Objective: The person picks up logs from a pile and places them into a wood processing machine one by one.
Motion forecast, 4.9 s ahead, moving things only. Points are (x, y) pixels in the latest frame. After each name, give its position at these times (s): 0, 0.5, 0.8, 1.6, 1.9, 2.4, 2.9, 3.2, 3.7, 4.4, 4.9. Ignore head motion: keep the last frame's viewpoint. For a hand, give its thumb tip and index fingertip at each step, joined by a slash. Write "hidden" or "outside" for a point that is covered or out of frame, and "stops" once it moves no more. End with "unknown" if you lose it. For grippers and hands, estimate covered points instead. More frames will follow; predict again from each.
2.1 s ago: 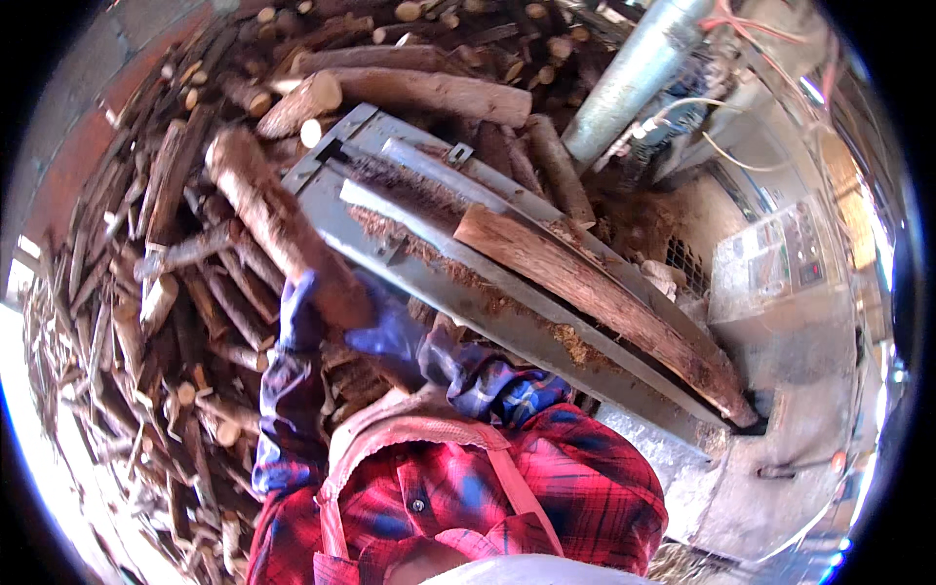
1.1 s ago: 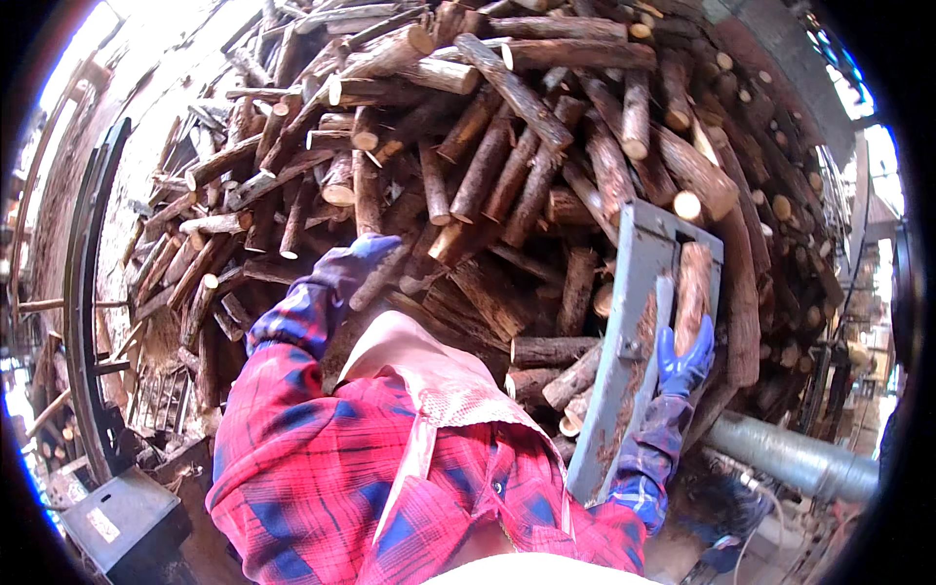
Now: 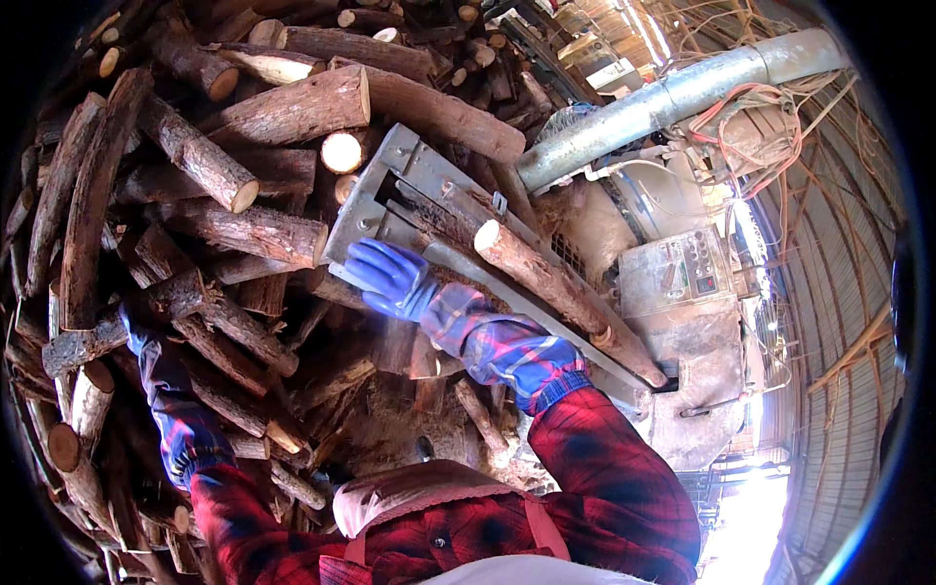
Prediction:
rough gray-barked log: (124, 323) (245, 415) (318, 445) (489, 232) (478, 222) (479, 257) (479, 257) (479, 257) (479, 257) hidden hidden
smooth pinkish-brown log: (201, 423) (201, 423) (201, 423) (201, 423) (201, 423) (201, 423) (216, 431) (202, 443) (252, 475) (527, 250) (455, 233)
left hand: (166, 347)/(160, 342) (238, 410)/(249, 393) (323, 456)/(318, 438) (479, 353)/(425, 336) (377, 454)/(355, 455) (297, 506)/(302, 504) (234, 452)/(224, 432) (227, 438)/(222, 429) (257, 486)/(271, 465) (490, 388)/(461, 375) (399, 455)/(381, 445)
right hand: (369, 294)/(348, 265) (375, 289)/(354, 264) (375, 424)/(356, 366) (514, 264)/(517, 217) (520, 276)/(519, 232) (375, 310)/(356, 270) (345, 300)/(324, 268) (330, 301)/(307, 272) (349, 306)/(340, 269) (532, 250)/(515, 200) (491, 266)/(498, 230)

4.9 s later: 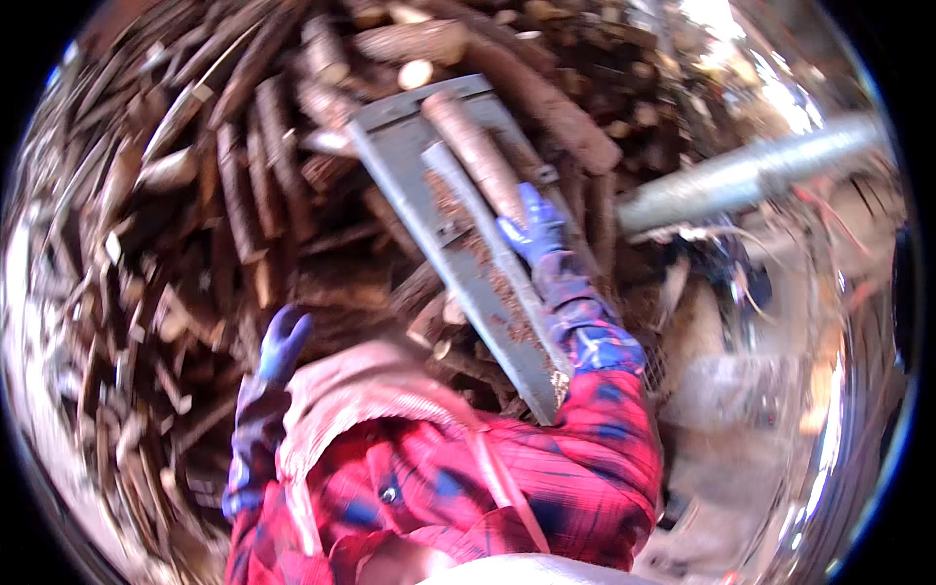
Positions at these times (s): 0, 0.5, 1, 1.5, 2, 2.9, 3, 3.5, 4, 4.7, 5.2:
smooth pinkish-brown log: (480, 164) (504, 198) (504, 198) (504, 198) (504, 198) hidden hidden hidden hidden hidden hidden
long dark reddish log: (238, 195) (238, 195) (237, 178) (252, 229) (286, 188) (458, 170) (421, 171) (293, 176) (293, 176) (293, 176) hidden
slender brown log: hidden hidden hidden hidden hidden (144, 293) (144, 293) (140, 287) (184, 276) (444, 155) (479, 130)
left hand: (306, 318)/(306, 308) (260, 289)/(264, 296) (253, 191)/(240, 197) (245, 230)/(261, 234) (287, 231)/(300, 222) (255, 328)/(246, 332) (245, 327)/(236, 329) (156, 323)/(138, 307) (201, 302)/(208, 294) (400, 326)/(386, 286) (342, 336)/(325, 315)
right hand: (506, 219)/(530, 188) (377, 176)/(371, 134) (390, 168)/(383, 145) (389, 178)/(375, 148) (314, 258)/(343, 197) (514, 210)/(538, 174) (462, 200)/(481, 158) (390, 178)/(389, 135) (359, 186)/(368, 141) (433, 164)/(450, 119) (489, 179)/(508, 138)

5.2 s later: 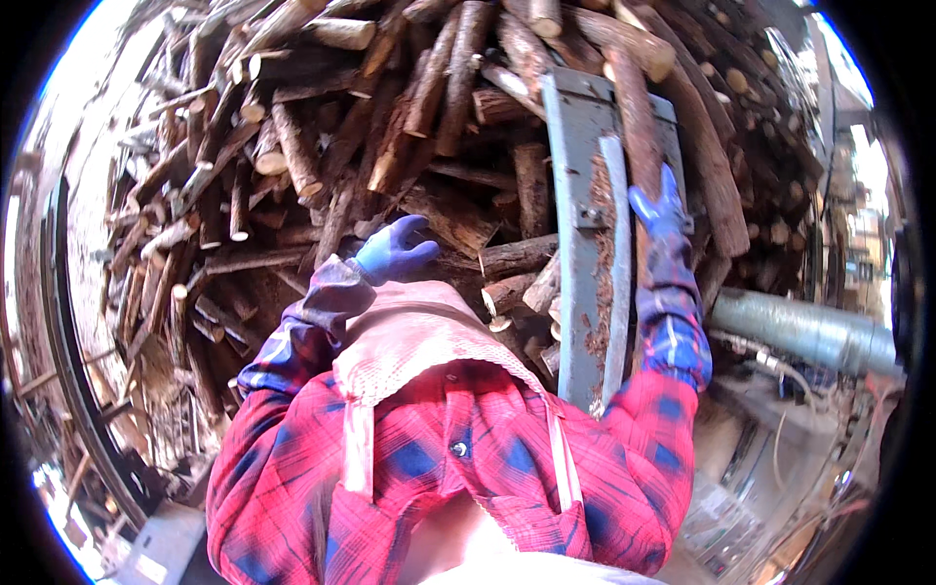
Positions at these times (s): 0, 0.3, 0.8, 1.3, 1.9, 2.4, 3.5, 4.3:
slender brown log: (639, 146) (650, 150) (661, 281) (661, 281) (661, 281) (661, 281) (661, 281) hidden
orange-brown log with a knot: (430, 79) (430, 79) (432, 79) (386, 65) (598, 214) (647, 422) (699, 227) (642, 387)
left hand: (435, 248)/(426, 224) (402, 209)/(397, 199) (438, 119)/(411, 104) (375, 92)/(390, 98) (522, 268)/(551, 229) (594, 436)/(612, 419) (396, 205)/(399, 206) (403, 124)/(398, 134)
right hand: (633, 191)/(665, 165) (601, 177)/(633, 146) (545, 165)/(552, 134) (545, 170)/(553, 131) (578, 208)/(631, 196) (649, 431)/(669, 420) (678, 220)/(709, 196) (562, 178)/(576, 155)

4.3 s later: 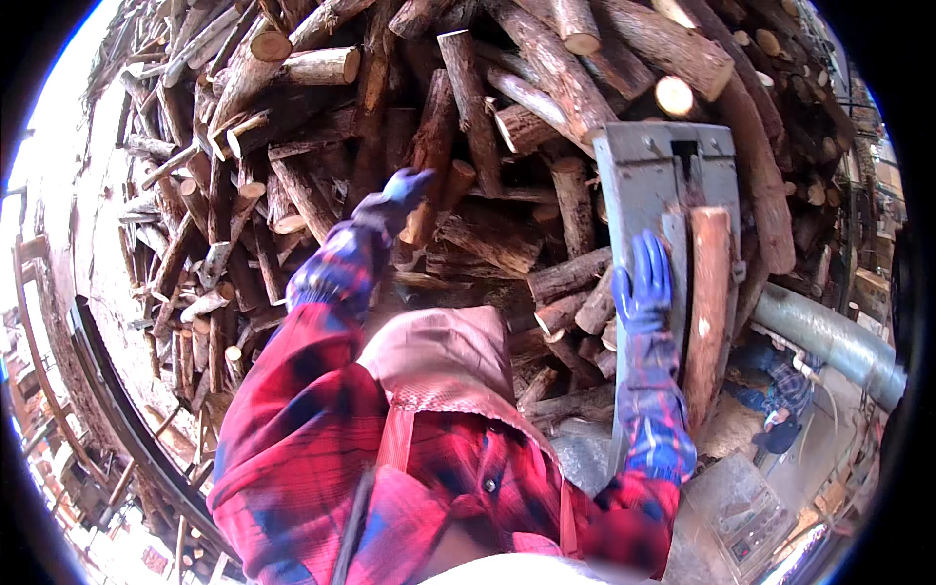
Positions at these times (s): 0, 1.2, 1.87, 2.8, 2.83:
knobby gray-brown log: (471, 113) (485, 248) (541, 253) (703, 328) (703, 328)
left hand: (426, 174)/(423, 185) (478, 296)/(483, 227) (565, 304)/(565, 270) (365, 327)/(356, 323) (360, 326)/(351, 323)
right hand: (619, 265)/(635, 238) (481, 265)/(494, 260) (561, 341)/(558, 296) (711, 310)/(751, 300) (700, 302)/(747, 285)

